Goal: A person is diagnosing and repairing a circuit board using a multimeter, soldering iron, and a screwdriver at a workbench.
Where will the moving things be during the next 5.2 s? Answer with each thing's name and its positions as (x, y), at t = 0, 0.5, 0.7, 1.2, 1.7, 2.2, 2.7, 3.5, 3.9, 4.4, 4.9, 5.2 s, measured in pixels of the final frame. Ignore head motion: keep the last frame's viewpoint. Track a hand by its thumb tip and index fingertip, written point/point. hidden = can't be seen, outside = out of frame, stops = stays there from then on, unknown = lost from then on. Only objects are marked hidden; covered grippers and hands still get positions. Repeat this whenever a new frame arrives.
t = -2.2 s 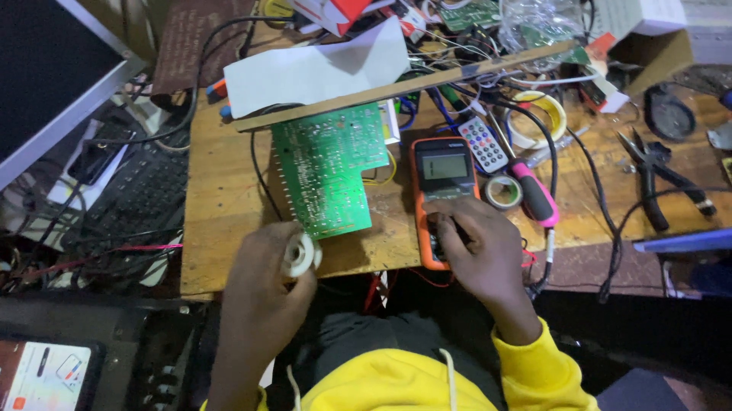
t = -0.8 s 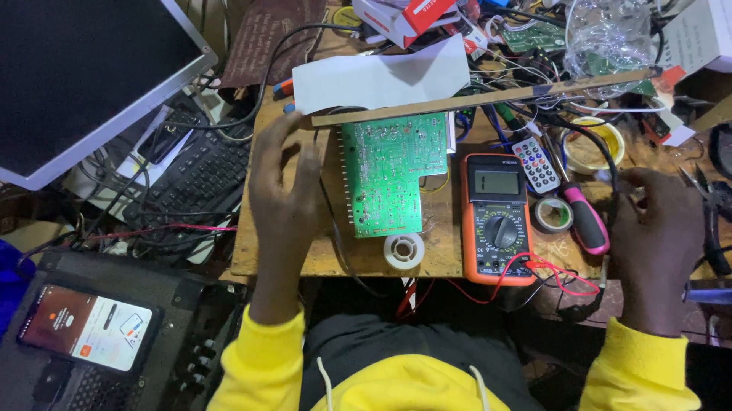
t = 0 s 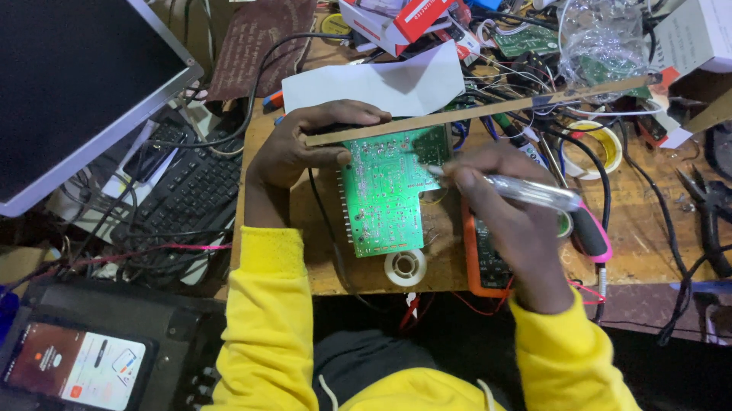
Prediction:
clear-handled screwdriver: (515, 188) (462, 200) (464, 196) (471, 201) (465, 199) (464, 199) (466, 203) (463, 196) (462, 195) (461, 195) (468, 188) (463, 189)
right hand: (460, 171)/(449, 174) (424, 174)/(434, 173) (426, 172)/(433, 171) (430, 175)/(432, 178) (425, 175)/(432, 171) (428, 173)/(434, 174) (426, 177)/(435, 177) (428, 176)/(434, 168) stops

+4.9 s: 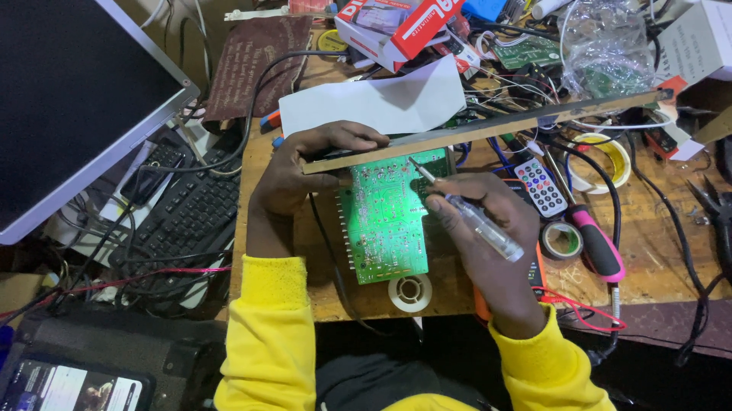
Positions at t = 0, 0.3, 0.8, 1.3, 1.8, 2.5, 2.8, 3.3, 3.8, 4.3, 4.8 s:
clear-handled screwdriver: (474, 217) (469, 218) (470, 220) (469, 223) (462, 229) (454, 236) (455, 235) (457, 233) (460, 231) (477, 220) (484, 220)
right hand: (431, 198)/(436, 187) (428, 203)/(438, 194) (428, 206)/(435, 195) (439, 203)/(434, 197) (432, 209)/(431, 202) (425, 215)/(426, 209) (429, 212)/(437, 222) (427, 213)/(424, 213) (428, 210)/(433, 214) (442, 199)/(440, 196) (446, 200)/(448, 193)

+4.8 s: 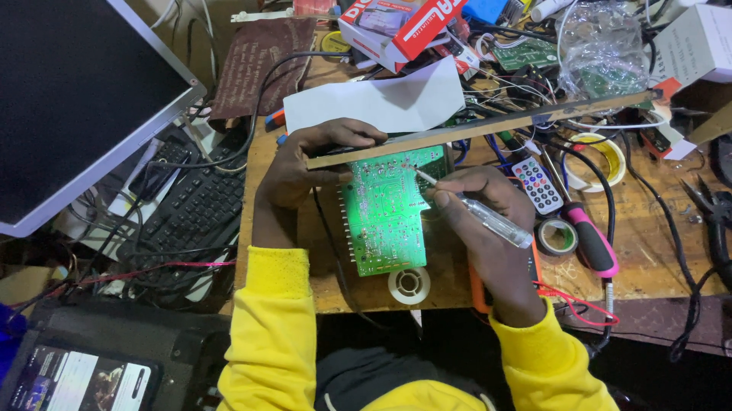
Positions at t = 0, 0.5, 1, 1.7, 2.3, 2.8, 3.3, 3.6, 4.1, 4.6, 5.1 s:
clear-handled screwdriver: (479, 212) (457, 234) (457, 237) (460, 234) (462, 227) (461, 236) (465, 224) (463, 229) (463, 231) (461, 231) (451, 229)
right hand: (443, 193)/(446, 187) (422, 205)/(425, 202) (423, 202)/(427, 205) (421, 200)/(427, 202) (423, 195)/(431, 198) (422, 205)/(432, 205) (428, 196)/(434, 198) (422, 194)/(433, 199) (426, 199)/(430, 200) (422, 199)/(429, 200) (415, 198)/(407, 191)

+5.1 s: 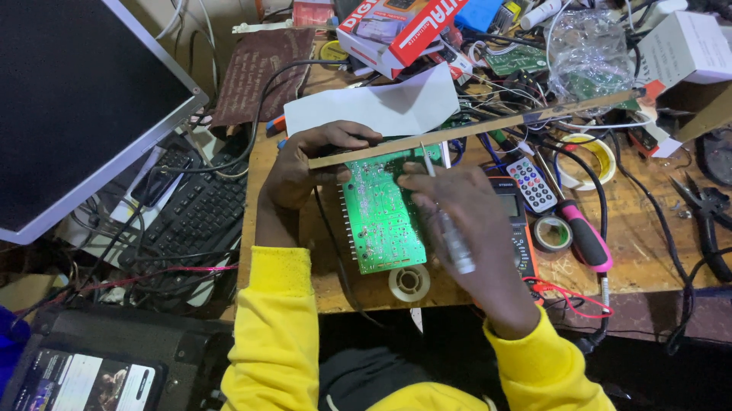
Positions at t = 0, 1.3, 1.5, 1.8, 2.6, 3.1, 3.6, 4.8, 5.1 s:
green circuit board attached to a black wooden panel: (390, 186) (414, 213) (414, 210) (413, 212) stops
clear-handled screwdriver: (448, 223) (539, 252) (544, 249) (548, 265) (486, 250) (494, 250) (493, 245) stops
left hand: (354, 176)/(360, 144) (389, 190)/(381, 175) (385, 193)/(361, 158) (386, 209)/(335, 158) (385, 210)/(336, 159) (388, 212)/(338, 161) stops
right hand: (413, 194)/(405, 188) (511, 232)/(494, 223) (514, 218)/(495, 210) (508, 225)/(505, 223) (450, 227)/(461, 219) (458, 224)/(464, 217) (453, 224)/(457, 212) (440, 229)/(448, 230) (448, 226)/(449, 219)

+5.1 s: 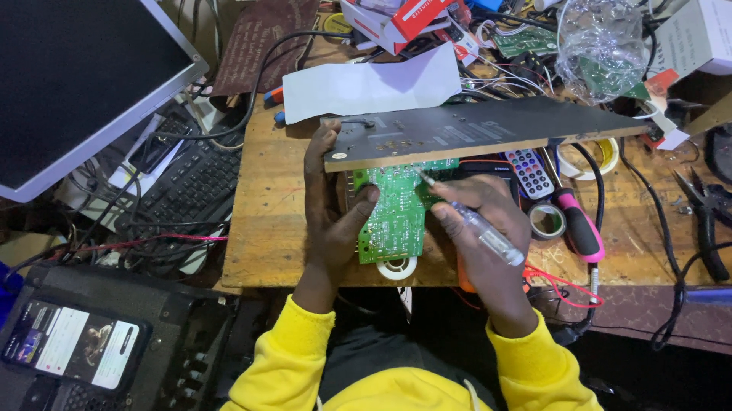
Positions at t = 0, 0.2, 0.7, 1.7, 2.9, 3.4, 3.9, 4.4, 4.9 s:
clear-handled screwdriver: (477, 223) (473, 226) (476, 222) (489, 228) (466, 233) (473, 232) (482, 227) stops
left hand: (379, 189)/(329, 132) (380, 188)/(330, 130) (377, 189)/(329, 132) (377, 187)/(328, 130) (375, 188)/(326, 131) (378, 189)/(330, 132) (376, 189)/(327, 133) (377, 189)/(329, 133) (363, 173)/(311, 118)
right hand: (435, 202)/(438, 195) (427, 206)/(435, 200) (435, 203)/(439, 189) (446, 200)/(445, 192) (427, 207)/(440, 219) (433, 207)/(434, 196) (444, 202)/(444, 193) (442, 203)/(444, 202) (455, 204)/(449, 220)

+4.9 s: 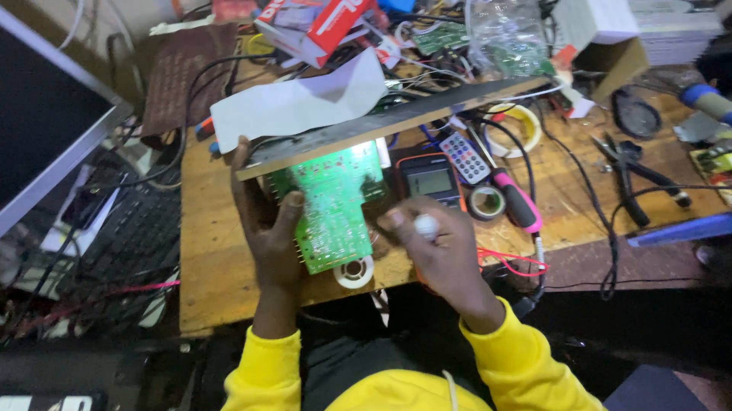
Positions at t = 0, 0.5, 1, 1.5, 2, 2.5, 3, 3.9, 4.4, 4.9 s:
clear-handled screwdriver: (421, 224) (450, 219) (442, 177) (439, 175) (438, 176) (436, 177) (437, 176) (439, 178) (443, 186) (443, 186)
left hand: (297, 193)/(235, 148) (284, 187)/(229, 149) (283, 192)/(239, 166) (305, 227)/(285, 208) (328, 235)/(303, 207) (328, 235)/(301, 206) (329, 238)/(298, 208) (328, 233)/(302, 208) (279, 286)/(283, 267) (394, 338)/(405, 328)
right hand: (390, 207)/(389, 223) (442, 224)/(424, 197) (442, 199)/(445, 175) (444, 194)/(445, 168) (448, 190)/(443, 168) (448, 191)/(439, 173) (448, 190)/(441, 175) (456, 194)/(445, 176) (529, 268)/(504, 266) (537, 306)/(510, 303)

